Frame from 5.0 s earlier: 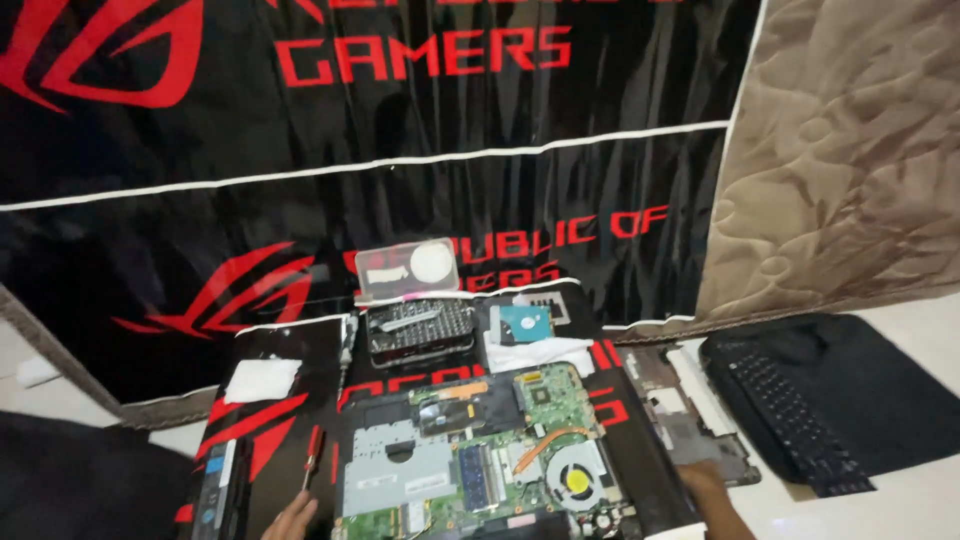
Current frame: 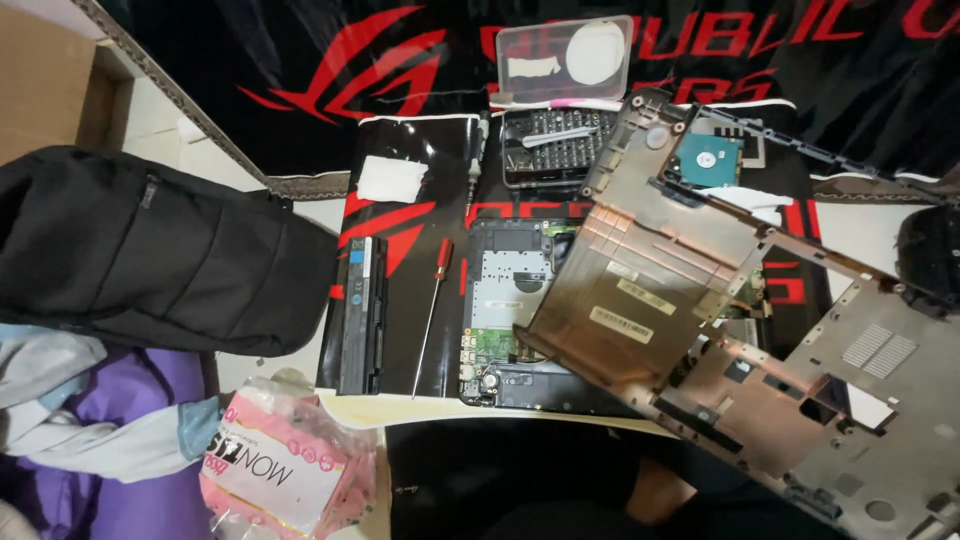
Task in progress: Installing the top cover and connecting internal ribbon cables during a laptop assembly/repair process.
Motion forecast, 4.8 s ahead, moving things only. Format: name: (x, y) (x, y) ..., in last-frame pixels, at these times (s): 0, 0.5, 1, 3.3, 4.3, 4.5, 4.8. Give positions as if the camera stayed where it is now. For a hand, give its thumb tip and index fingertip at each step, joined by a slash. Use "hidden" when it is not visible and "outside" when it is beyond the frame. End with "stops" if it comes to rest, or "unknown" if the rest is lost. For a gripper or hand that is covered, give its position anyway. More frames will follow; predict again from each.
black laptop bottom cover: hidden hidden (688, 316) outside (805, 264) (606, 242) (376, 262)

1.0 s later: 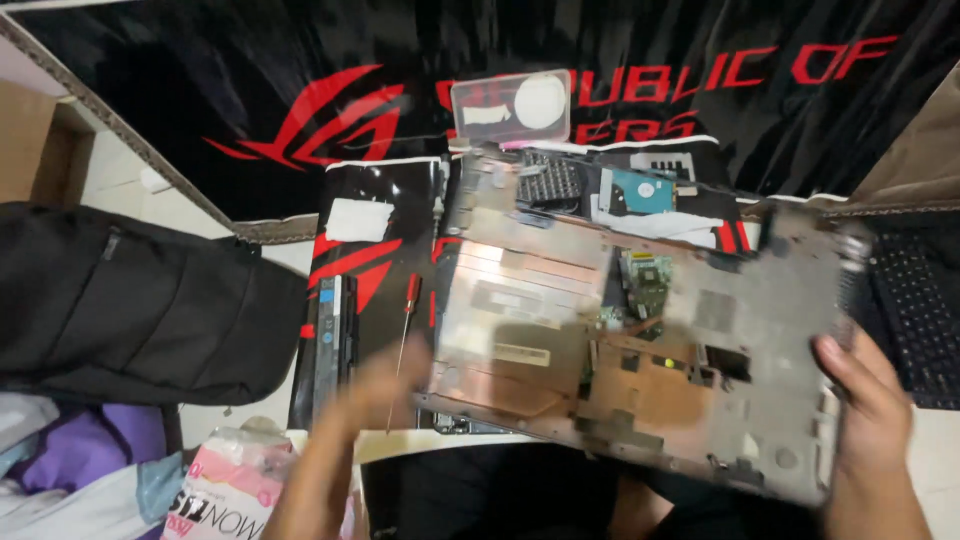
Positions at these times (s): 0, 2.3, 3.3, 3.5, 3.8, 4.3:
black laptop bottom cover: (638, 330) (887, 294) (735, 277) (556, 264) (333, 290) (537, 294)
left hand: (402, 449)/(398, 339) (494, 381)/(498, 337) (501, 364)/(500, 317) (510, 308)/(509, 262) (484, 339)/(510, 262) (389, 306)/(364, 259)
right hand: (828, 354)/(807, 316) (957, 454)/(955, 448) (851, 423)/(850, 363) (720, 399)/(712, 338) (577, 406)/(557, 343) (721, 387)/(642, 347)

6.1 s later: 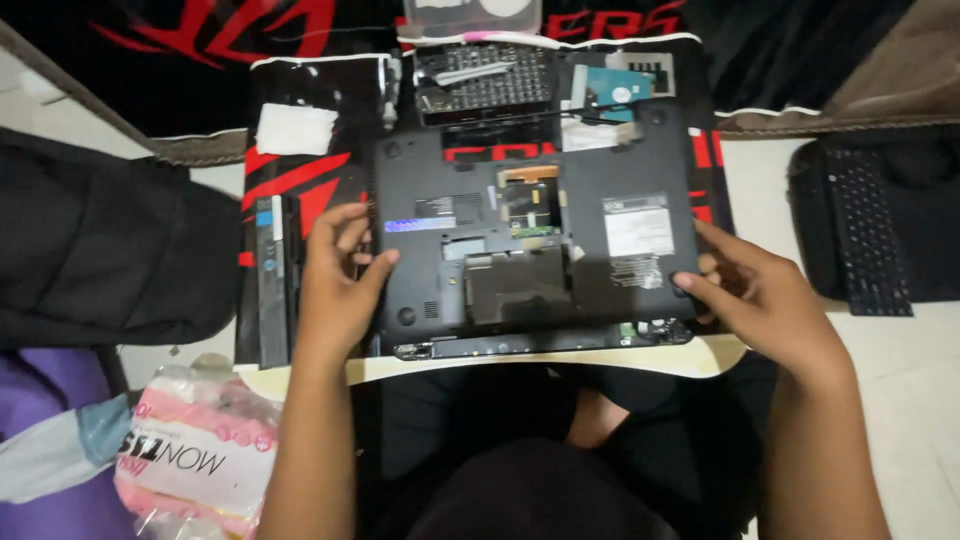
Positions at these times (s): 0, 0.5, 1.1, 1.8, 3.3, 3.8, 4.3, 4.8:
black laptop bottom cover: (533, 233) (521, 251) (453, 246) (255, 220) (257, 213) (320, 233) (453, 261) (534, 281)
left hand: (391, 263)/(362, 210) (372, 282)/(336, 235) (310, 301)/(264, 261) (104, 344)/(31, 301) (102, 338)/(0, 295) (166, 338)/(91, 292) (305, 320)/(253, 264) (387, 304)/(359, 253)
right hand: (684, 286)/(690, 226) (712, 299)/(702, 246) (683, 344)/(682, 335) (677, 350)/(682, 337) (669, 354)/(677, 334) (687, 350)/(691, 327) (677, 351)/(678, 338) (719, 335)/(700, 298)

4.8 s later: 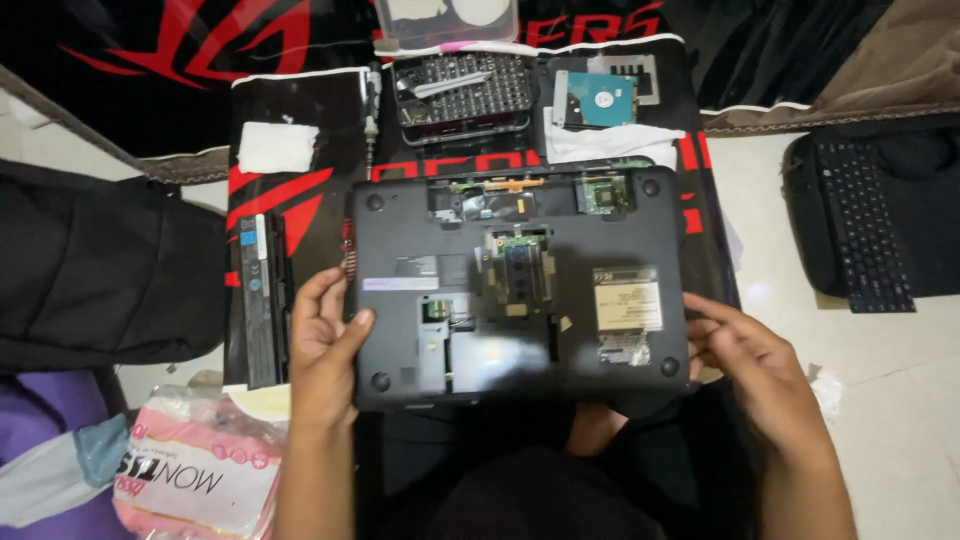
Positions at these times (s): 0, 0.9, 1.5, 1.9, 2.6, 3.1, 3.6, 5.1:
black laptop bottom cover: (518, 293) (497, 278) (504, 246) (548, 355) (605, 219) (542, 273) (529, 280) (534, 270)
left hand: (370, 322)/(341, 273) (259, 401)/(339, 293) (385, 345)/(353, 239) (442, 317)/(487, 218) (374, 307)/(330, 233) (391, 357)/(340, 291) (388, 352)/(345, 300) (387, 369)/(346, 327)
right hand: (707, 338)/(688, 301) (676, 391)/(668, 331) (696, 381)/(672, 366) (742, 350)/(709, 289) (756, 284)/(747, 248) (676, 275)/(691, 258) (619, 269)/(683, 277) (687, 275)/(698, 257)

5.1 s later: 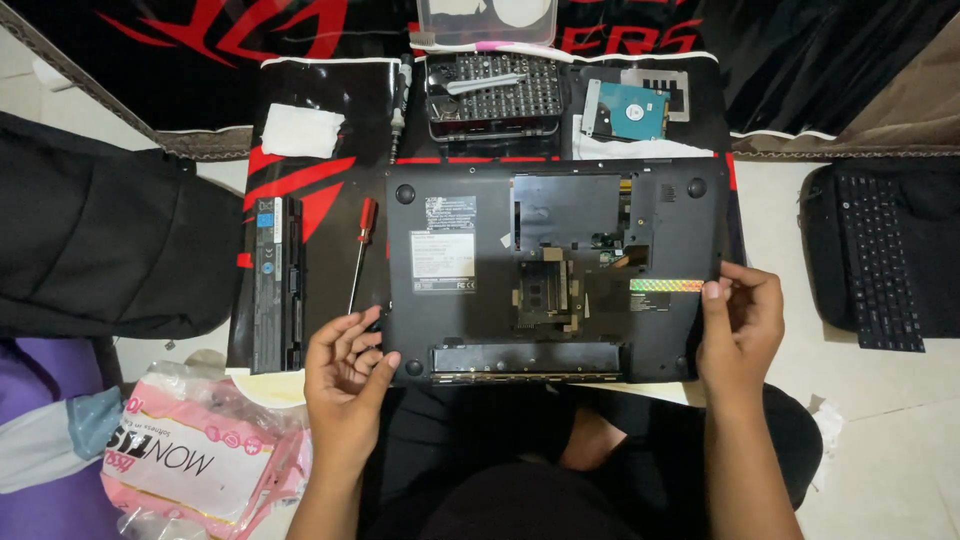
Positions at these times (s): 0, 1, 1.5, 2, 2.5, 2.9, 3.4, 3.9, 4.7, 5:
left hand: (395, 364)/(357, 318) (400, 347)/(372, 307) (403, 336)/(380, 302) (435, 344)/(402, 300) (467, 328)/(442, 264) (478, 312)/(446, 251) (470, 312)/(448, 250) (410, 335)/(397, 282) (409, 340)/(387, 293) (409, 349)/(385, 306)
right hand: (711, 289)/(723, 272) (684, 272)/(709, 253) (675, 281)/(702, 261) (662, 301)/(696, 272) (595, 343)/(615, 274) (585, 353)/(606, 275) (601, 323)/(634, 255) (625, 331)/(665, 262) (629, 321)/(664, 266) (638, 328)/(681, 274)

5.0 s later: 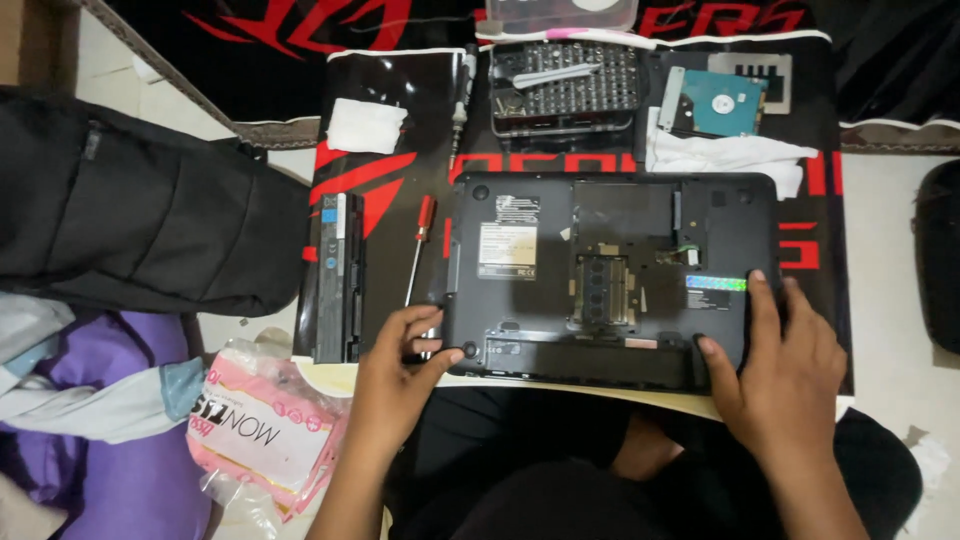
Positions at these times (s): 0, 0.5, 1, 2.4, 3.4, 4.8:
black laptop bottom cover: (607, 279) (600, 279) (607, 276) (611, 276) (607, 268) (574, 314)
laptop body with motherboard: (603, 293) (591, 281) (597, 273) (612, 277) (612, 273) (608, 301)
left hand: (458, 359)/(432, 313) (444, 370)/(416, 330) (443, 365)/(417, 330) (455, 360)/(431, 327) (456, 358)/(432, 331) (457, 357)/(413, 329)
right hand: (710, 339)/(764, 278) (767, 358)/(763, 342) (787, 340)/(725, 386) (483, 357)/(498, 408) (547, 371)/(540, 398) (483, 326)/(448, 311)

